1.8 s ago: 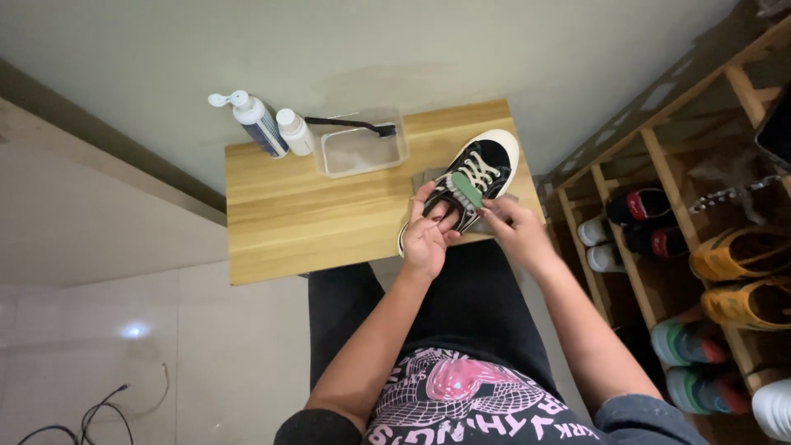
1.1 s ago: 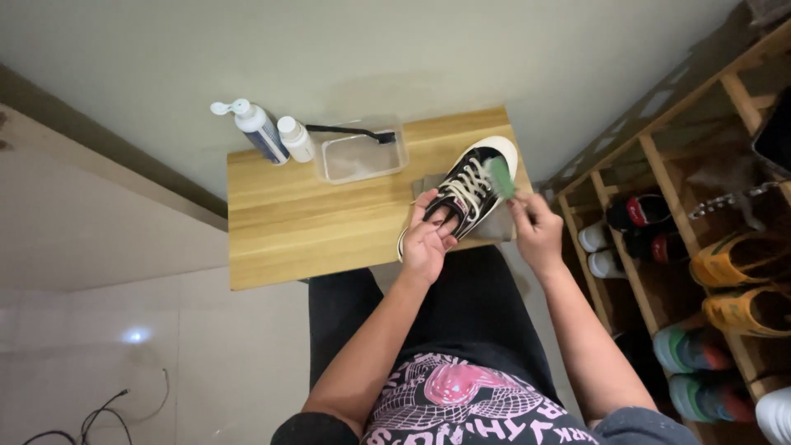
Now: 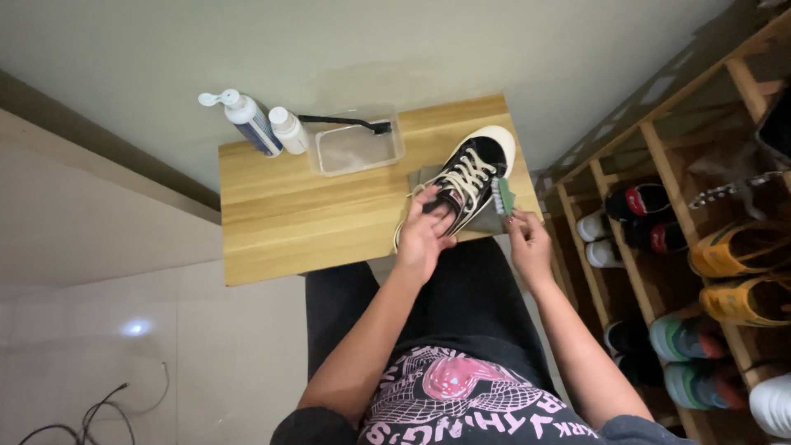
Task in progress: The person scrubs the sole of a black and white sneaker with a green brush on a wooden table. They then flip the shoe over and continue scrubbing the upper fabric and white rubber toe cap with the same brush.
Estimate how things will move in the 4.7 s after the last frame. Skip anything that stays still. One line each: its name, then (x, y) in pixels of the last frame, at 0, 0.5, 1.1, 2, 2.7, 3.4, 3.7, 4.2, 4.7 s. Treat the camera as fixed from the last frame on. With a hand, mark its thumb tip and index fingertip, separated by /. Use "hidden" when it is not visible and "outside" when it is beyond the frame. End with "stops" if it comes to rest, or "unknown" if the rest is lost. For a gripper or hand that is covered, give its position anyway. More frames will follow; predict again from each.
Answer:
green scrub brush: (506, 199) (484, 219) (466, 212) (423, 268) (448, 235) (441, 253) (448, 237) (420, 267) (438, 249)
left hand: (438, 219)/(436, 187) (437, 255)/(413, 207) (411, 217)/(400, 204) (405, 217)/(400, 206) (404, 217)/(399, 205) (404, 219)/(397, 199) stops
right hand: (513, 219)/(511, 210) (489, 240)/(490, 232) (473, 234)/(473, 225) (443, 281)/(439, 273) (460, 252)/(462, 245) (450, 270)/(452, 260) (457, 255)/(460, 244) (440, 279)/(439, 267) (448, 263)/(458, 253)

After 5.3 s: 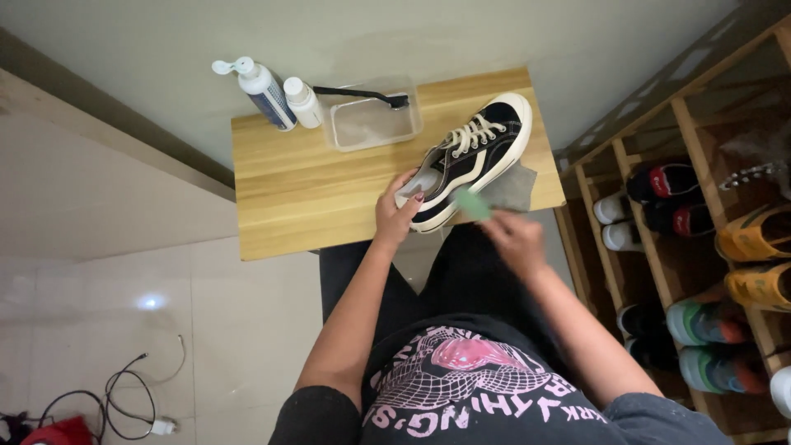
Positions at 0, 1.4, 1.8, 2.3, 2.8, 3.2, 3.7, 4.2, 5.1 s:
green scrub brush: (473, 206) (471, 208) (493, 191) (480, 196) (500, 176) (528, 127) (381, 118) (360, 124) (401, 102)
left hand: (423, 192)/(416, 167) (424, 192)/(417, 168) (425, 194)/(419, 169) (422, 193)/(416, 170) (410, 183)/(409, 168) (420, 200)/(416, 173) stops
right hand: (480, 223)/(488, 215) (478, 224)/(486, 215) (500, 210)/(502, 207) (486, 213)/(495, 206) (501, 200)/(506, 197) (529, 149)/(532, 148) (394, 127)/(397, 110) (379, 120)/(386, 127) (420, 112)/(417, 99)

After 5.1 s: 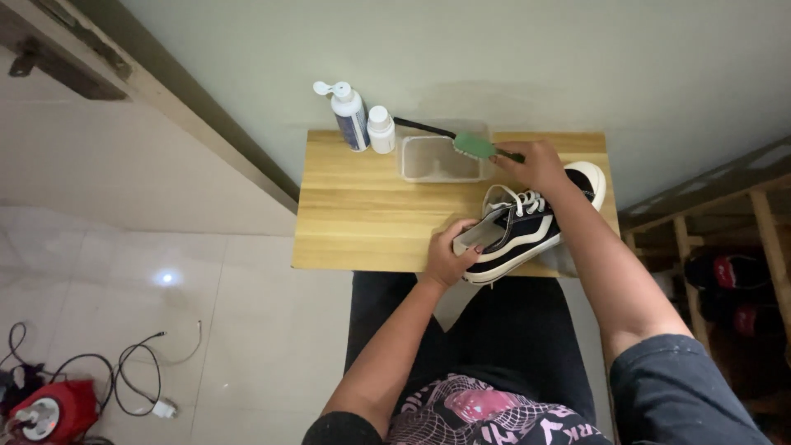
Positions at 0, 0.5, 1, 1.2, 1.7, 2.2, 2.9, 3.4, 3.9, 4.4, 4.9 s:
green scrub brush: (478, 147) (482, 153) (479, 158) (480, 156) (480, 151) (533, 165) (536, 242) (530, 241) (564, 226) (515, 254) (542, 228)
left hand: (486, 247)/(480, 222) (485, 247)/(482, 221) (487, 248)/(483, 224) (485, 247)/(482, 223) (485, 246)/(481, 222) (471, 233)/(473, 217) (473, 230)/(477, 222) (467, 224)/(472, 224) (471, 228)/(474, 225) stops
right hand: (495, 160)/(494, 147) (496, 161)/(503, 156) (496, 162)/(501, 163) (503, 162)/(500, 160) (506, 153)/(501, 150) (574, 171)/(566, 172) (576, 233)/(584, 253) (567, 234)/(566, 246) (603, 226)/(601, 247) (554, 248)/(552, 255) (578, 237)/(579, 246)

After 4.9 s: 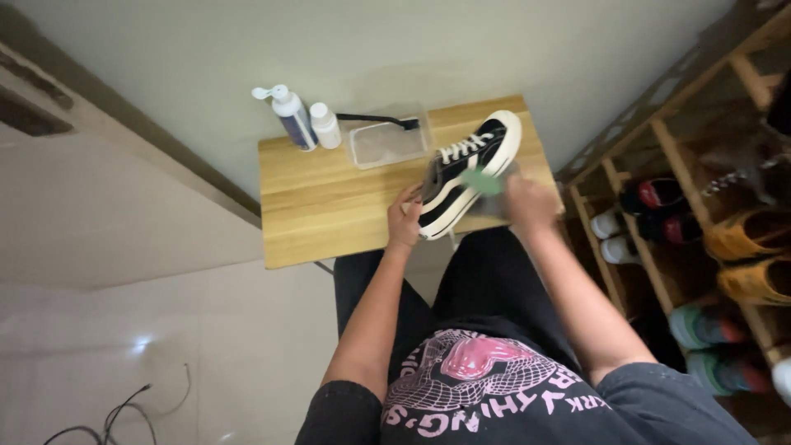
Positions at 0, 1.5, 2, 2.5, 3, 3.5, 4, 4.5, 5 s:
black and white sneaker: (467, 174) (474, 173) (475, 173) (473, 170) (471, 168) (470, 164) (476, 173) (482, 175) (483, 172)
green scrub brush: (484, 183) (496, 193) (495, 194) (503, 194) (507, 200) (504, 191) (533, 175) (524, 165) (527, 160)
left hand: (423, 196)/(422, 182) (426, 194)/(429, 188) (428, 194)/(431, 189) (428, 202)/(430, 190) (429, 203)/(429, 193) (426, 193)/(428, 195) (434, 201)/(432, 191) (457, 222)/(441, 188) (459, 232)/(446, 186)
right hand: (516, 184)/(518, 192) (518, 174)/(519, 196) (519, 176)/(516, 193) (521, 172)/(519, 189) (525, 180)/(516, 190) (524, 172)/(519, 191) (551, 178)/(548, 166) (551, 159)/(553, 187) (552, 159)/(552, 190)

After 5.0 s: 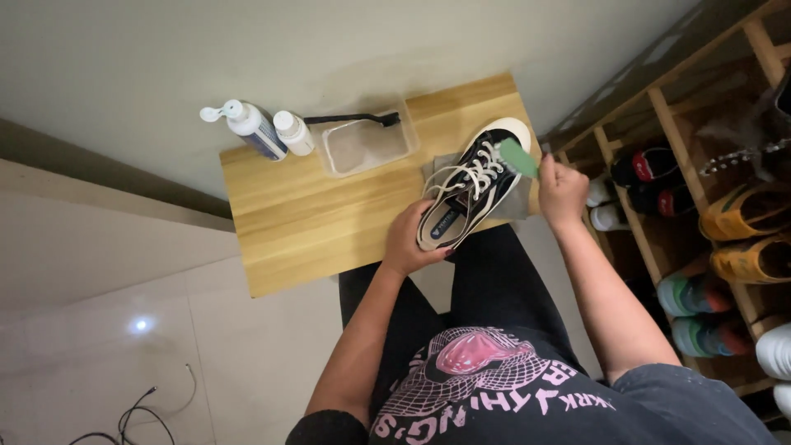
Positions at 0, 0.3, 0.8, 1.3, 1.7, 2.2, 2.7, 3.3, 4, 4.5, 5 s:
green scrub brush: (519, 158) (523, 160) (511, 155) (500, 170) (489, 204) (518, 204) (512, 195) (506, 201) (495, 208) stops
left hand: (454, 253)/(435, 202) (451, 248)/(434, 201) (453, 250)/(435, 202) (453, 251)/(435, 203) (453, 255)/(434, 204) (455, 259)/(435, 205) (455, 260)/(434, 204) (454, 257)/(435, 203) (444, 256)/(403, 227) (453, 315)/(459, 308) (471, 318)/(467, 297)
right hand: (546, 157)/(547, 189) (548, 161)/(545, 184) (531, 154)/(533, 176) (528, 167)/(530, 197) (511, 196)/(522, 227) (547, 193)/(553, 229) (537, 189)/(542, 207) (529, 194)/(536, 210) (516, 199)/(526, 222) (523, 195)/(536, 227) (525, 204)/(528, 231)

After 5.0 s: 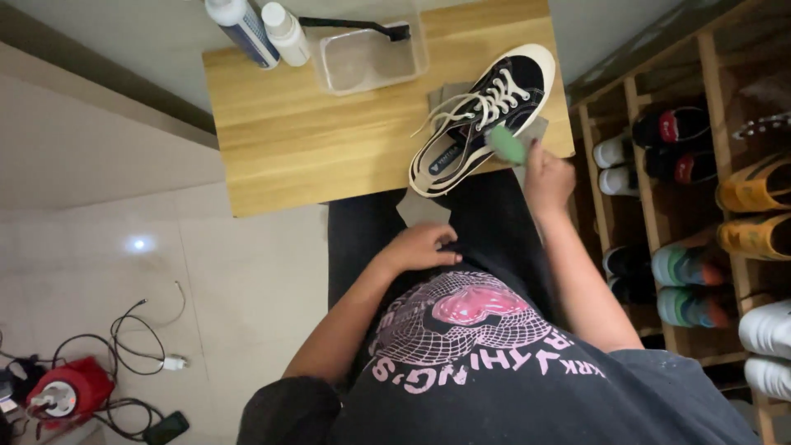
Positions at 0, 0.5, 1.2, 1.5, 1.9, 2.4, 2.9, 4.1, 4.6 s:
green scrub brush: (508, 146) (486, 157) (536, 127) (541, 128) (515, 134) (544, 121) (513, 144) (492, 160) (524, 132)
left hand: (458, 259)/(457, 238) (453, 197)/(430, 134) stops
right hand: (535, 144)/(533, 175) (517, 146)/(519, 168) (566, 123)/(564, 152) (569, 127)/(569, 156) (542, 133)/(550, 155) (570, 119)/(567, 147) (534, 141)/(544, 159) (516, 163)/(525, 170) (542, 129)/(548, 152)

